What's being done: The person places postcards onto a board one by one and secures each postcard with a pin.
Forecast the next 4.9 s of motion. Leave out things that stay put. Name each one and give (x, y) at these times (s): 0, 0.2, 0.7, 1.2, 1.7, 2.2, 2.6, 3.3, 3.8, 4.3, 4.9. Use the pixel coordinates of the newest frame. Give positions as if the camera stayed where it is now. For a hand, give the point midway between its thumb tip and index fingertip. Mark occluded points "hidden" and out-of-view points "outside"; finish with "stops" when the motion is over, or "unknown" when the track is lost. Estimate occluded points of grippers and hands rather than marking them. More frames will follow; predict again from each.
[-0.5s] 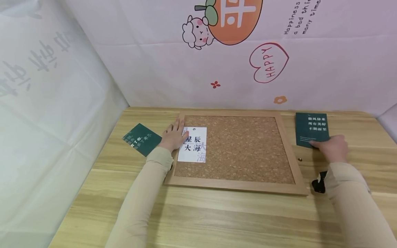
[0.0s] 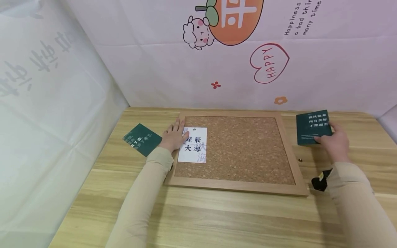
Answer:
green postcard with three lines of white text: (314, 128) (314, 124) (291, 117) (263, 122) (242, 130) (232, 137) (229, 140) (227, 143) stops
right hand: (328, 129) (324, 125) (302, 116) (271, 123) (250, 131) (239, 138) (236, 141) (234, 144) stops

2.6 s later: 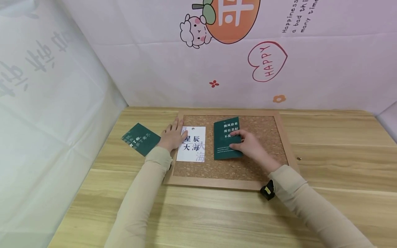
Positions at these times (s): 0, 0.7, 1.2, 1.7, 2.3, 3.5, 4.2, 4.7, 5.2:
right hand: (235, 140) (232, 143) (232, 145) (231, 145) (232, 144) (231, 143) (231, 144) stops

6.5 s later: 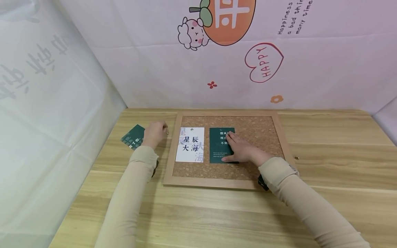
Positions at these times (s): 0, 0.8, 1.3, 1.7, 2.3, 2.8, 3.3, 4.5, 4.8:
small metal push pin: (167, 133) (168, 133) (167, 133) (169, 131) (179, 121) (193, 115) (207, 118) (221, 129) (221, 129)
left hand: (171, 129) (172, 132) (172, 133) (173, 131) (184, 122) (197, 116) (211, 117) (225, 127) (225, 127)

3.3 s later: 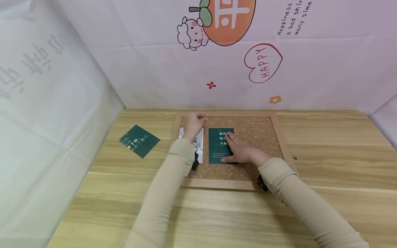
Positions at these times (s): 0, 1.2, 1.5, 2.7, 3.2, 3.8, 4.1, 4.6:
small metal push pin: (206, 118) (220, 129) stops
left hand: (210, 117) (225, 127) (224, 127) stops

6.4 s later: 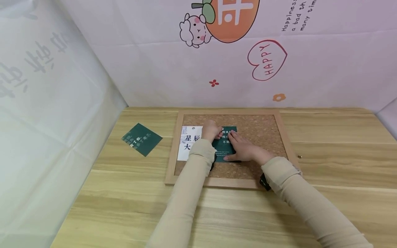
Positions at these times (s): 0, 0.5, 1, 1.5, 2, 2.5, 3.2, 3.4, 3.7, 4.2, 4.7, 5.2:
left hand: (225, 129) (225, 127) (227, 130) (212, 121) (182, 113) (152, 116) (137, 126) (136, 128) (136, 131) (138, 134) (135, 137) (135, 132)

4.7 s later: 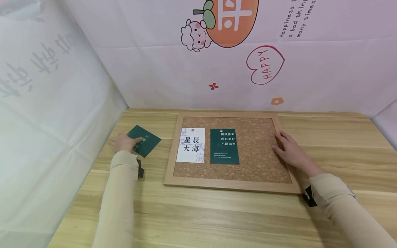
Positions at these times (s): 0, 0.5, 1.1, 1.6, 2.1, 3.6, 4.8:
green postcard with scattered white lettering: (141, 141) (141, 140) (142, 136) (149, 128) (164, 119) (244, 139) (258, 146)
left hand: (135, 138) (135, 133) (138, 128) (142, 118) (158, 109) (242, 128) (255, 140)

